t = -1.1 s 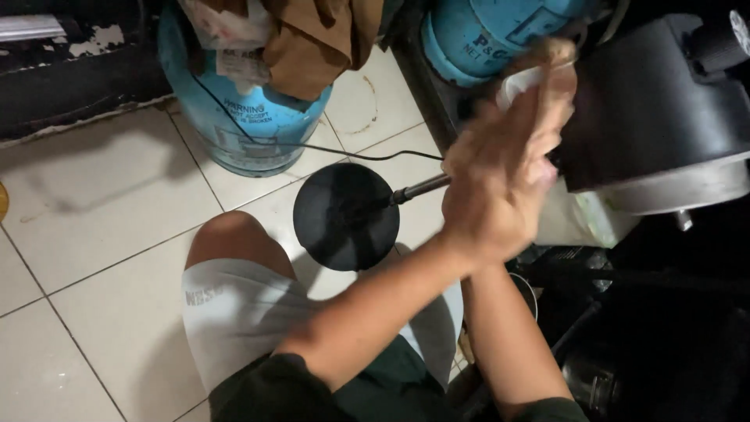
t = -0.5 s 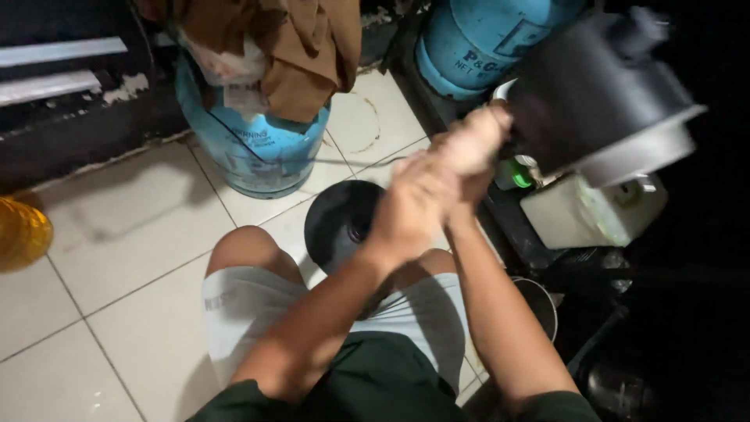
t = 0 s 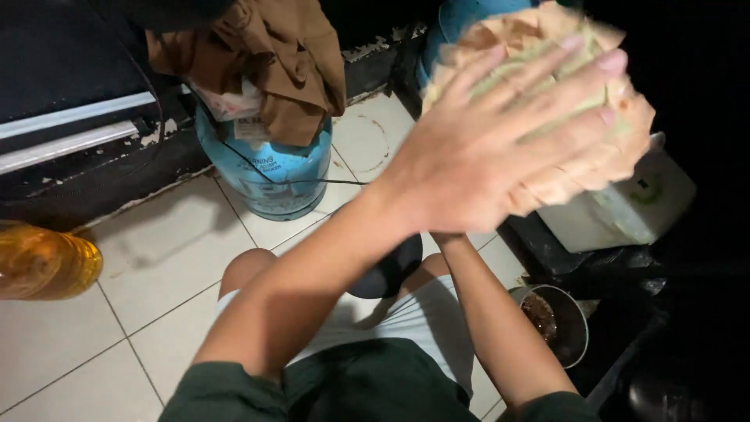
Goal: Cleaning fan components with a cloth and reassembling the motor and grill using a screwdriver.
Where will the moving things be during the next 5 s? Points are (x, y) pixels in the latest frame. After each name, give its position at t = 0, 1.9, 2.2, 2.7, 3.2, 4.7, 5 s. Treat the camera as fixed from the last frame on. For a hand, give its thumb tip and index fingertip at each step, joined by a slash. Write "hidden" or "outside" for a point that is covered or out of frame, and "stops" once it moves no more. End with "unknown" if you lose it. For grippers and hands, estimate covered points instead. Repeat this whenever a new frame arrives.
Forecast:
peach cleaning cloth: (541, 105) (261, 245) (154, 338) hidden hidden hidden hidden
black fan stand with motor: (398, 252) (341, 161) outside stops
left hand: (563, 163)/(617, 105) (182, 229)/(224, 221) (57, 293)/(131, 284) unknown
right hand: (447, 163)/(426, 162) (373, 181)/(387, 165) (280, 341)/(276, 332) outside outside unknown

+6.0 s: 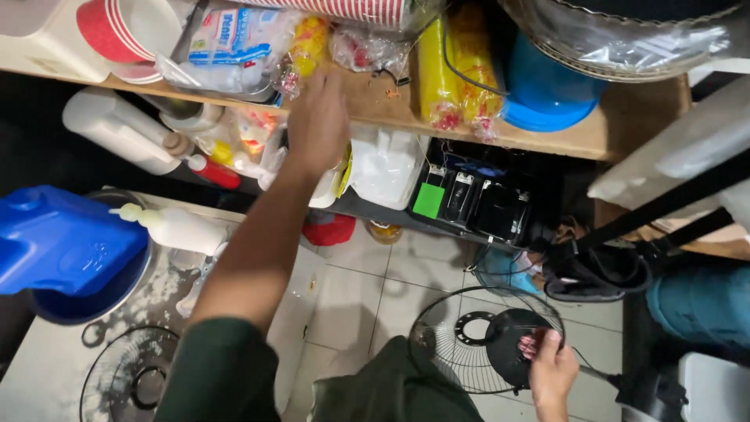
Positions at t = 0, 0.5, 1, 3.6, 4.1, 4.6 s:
black wire fan grill with rim clips: (478, 333) (474, 315) (491, 323) hidden hidden outside
left hand: (336, 103)/(338, 91) (359, 61)/(363, 50) (353, 63)/(362, 68) unknown
right hand: (553, 334)/(534, 339) (532, 322)/(520, 325) (549, 333)/(535, 335) outside outside unknown

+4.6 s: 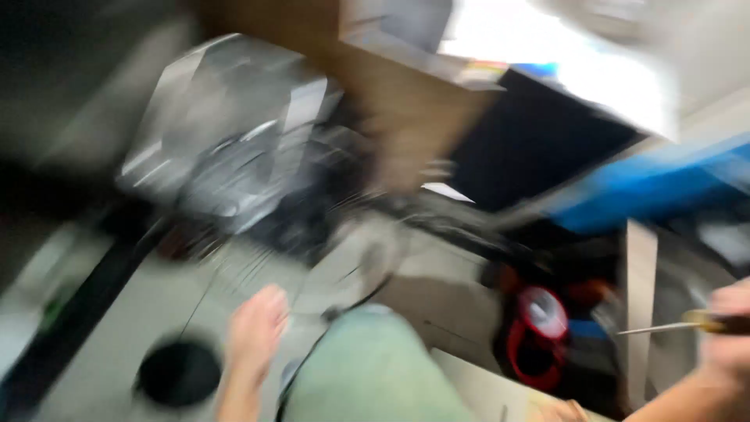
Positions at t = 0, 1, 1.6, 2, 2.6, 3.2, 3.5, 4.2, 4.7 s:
black fan stand with motor: (178, 373) (178, 373) (59, 400) outside outside outside stops
black wire fan grill with rim clips: (299, 252) outside outside outside outside outside outside outside outside
yellow and black screwdriver: hidden (114, 294) hidden hidden hidden (125, 349) (114, 360) (106, 356) (91, 357)
left hand: (269, 310)/(270, 325) outside outside outside outside outside outside outside outside

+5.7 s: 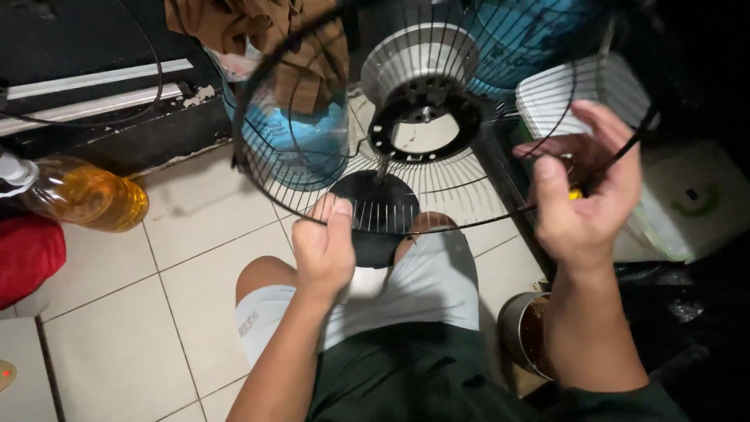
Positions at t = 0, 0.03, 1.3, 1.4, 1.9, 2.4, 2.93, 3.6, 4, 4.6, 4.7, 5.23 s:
black wire fan grill with rim clips: (425, 121) (423, 121) (407, 120) (409, 119) (406, 97) (404, 101) (239, 176) (150, 214) (222, 162) outside outside hidden
yellow and black screwdriver: (568, 196) (569, 192) (519, 183) (520, 183) (521, 180) (511, 185) (428, 240) (360, 285) (222, 282) outside outside outside
left hand: (340, 206)/(352, 223) (340, 204)/(349, 225) (339, 204)/(348, 224) (339, 204)/(350, 224) (336, 197)/(345, 219) (333, 200)/(343, 221) (271, 228)/(283, 235) (198, 246)/(206, 267) outside unknown
right hand: (544, 162)/(581, 106) (546, 157)/(583, 102) (544, 135)/(564, 77) (545, 135)/(565, 78) (558, 111)/(587, 55) (549, 120)/(570, 62) (408, 402)/(367, 305) (346, 311)/(300, 244) (298, 203)/(281, 212) outside outside unknown

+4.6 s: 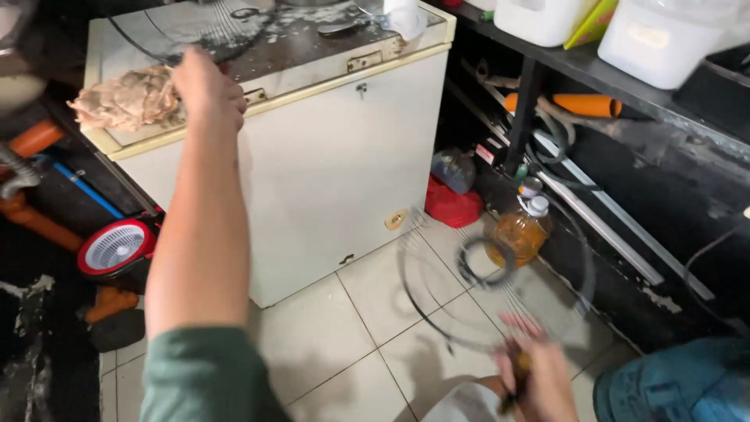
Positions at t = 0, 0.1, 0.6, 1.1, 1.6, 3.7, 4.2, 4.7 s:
black wire fan grill with rim clips: (490, 263) (460, 209) (322, 150) hidden hidden hidden hidden hidden
black wire fan grill: (187, 18) (176, 7) (129, 337) (380, 318) outside hidden outside outside
yellow and black screwdriver: (516, 377) (491, 325) (371, 221) outside hidden hidden outside outside
left hand: (199, 64)/(211, 66) (189, 56)/(200, 62) outside/(152, 416) (333, 411)/outside outside unknown
right hand: (523, 346)/(506, 324) (497, 283)/(476, 269) (369, 157)/(360, 174) (458, 374)/(431, 357) outside unknown

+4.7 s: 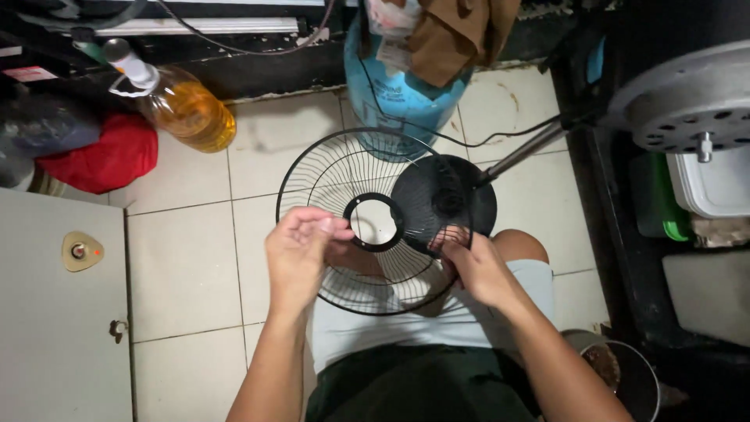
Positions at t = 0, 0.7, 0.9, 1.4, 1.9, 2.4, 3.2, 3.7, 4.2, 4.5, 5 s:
black wire fan grill: (374, 222) (484, 246) (602, 177) (616, 144) (675, 47) (649, 172) (571, 181) (616, 172) (649, 121) (592, 114) (606, 105)
yellow and black screwdriver: (501, 286) (575, 275) (603, 272) (618, 259) (706, 212) outside (651, 266) (618, 273) (664, 227) (655, 221) (643, 225)
left hand: (328, 219)/(328, 216) (407, 257)/(399, 253) (510, 161)/(514, 155) (557, 107)/(552, 96) outside (713, 50)/(738, 35) (467, 166)/(456, 159) (570, 145)/(568, 137) (650, 91)/(624, 90) (607, 98)/(599, 93) (596, 152)/(601, 138)
right hand: (443, 245)/(439, 269) (565, 291)/(521, 275) (620, 256)/(595, 238) (633, 234)/(605, 215) outside/(664, 148) outside (708, 208)/(675, 205) (654, 249)/(657, 219) (670, 177)/(674, 175) (670, 166)/(674, 165) (676, 165)/(681, 170)

